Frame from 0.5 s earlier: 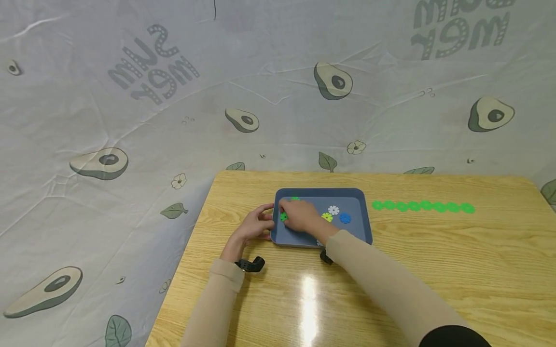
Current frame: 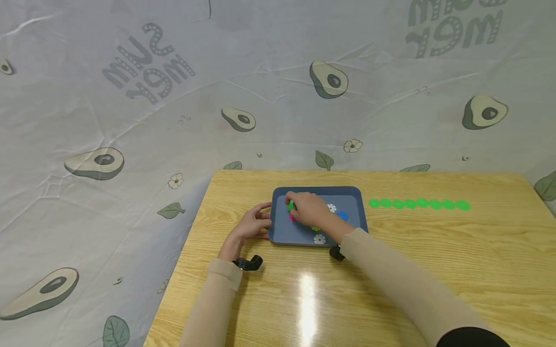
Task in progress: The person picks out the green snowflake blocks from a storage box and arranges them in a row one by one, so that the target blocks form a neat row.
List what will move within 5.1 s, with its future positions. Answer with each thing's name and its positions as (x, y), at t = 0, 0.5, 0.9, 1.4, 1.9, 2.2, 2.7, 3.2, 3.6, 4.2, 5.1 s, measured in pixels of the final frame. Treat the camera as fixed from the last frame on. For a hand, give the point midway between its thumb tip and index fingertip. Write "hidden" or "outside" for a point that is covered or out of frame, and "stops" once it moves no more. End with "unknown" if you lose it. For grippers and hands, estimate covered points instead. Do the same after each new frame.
green snowflake block: (291, 206) (316, 196) (345, 186) (391, 183) (439, 190) (457, 196) (470, 198) (479, 202) (476, 204) stops
right hand: (294, 207) (319, 197) (350, 187) (395, 182) (444, 187) (467, 191) (482, 195) (494, 201) (490, 205) (465, 195) (367, 188)

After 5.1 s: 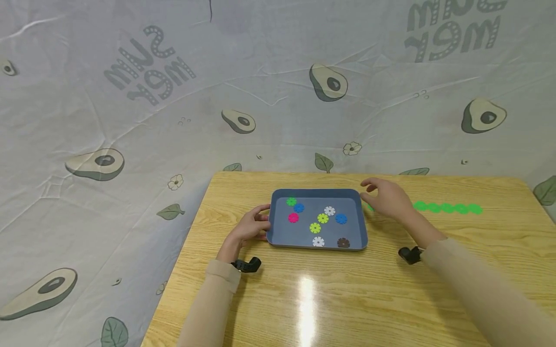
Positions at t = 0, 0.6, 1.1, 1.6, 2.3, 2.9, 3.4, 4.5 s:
right hand: (366, 191) (323, 195) (304, 198) (294, 200) (293, 204) (292, 202) (295, 204) (298, 201)

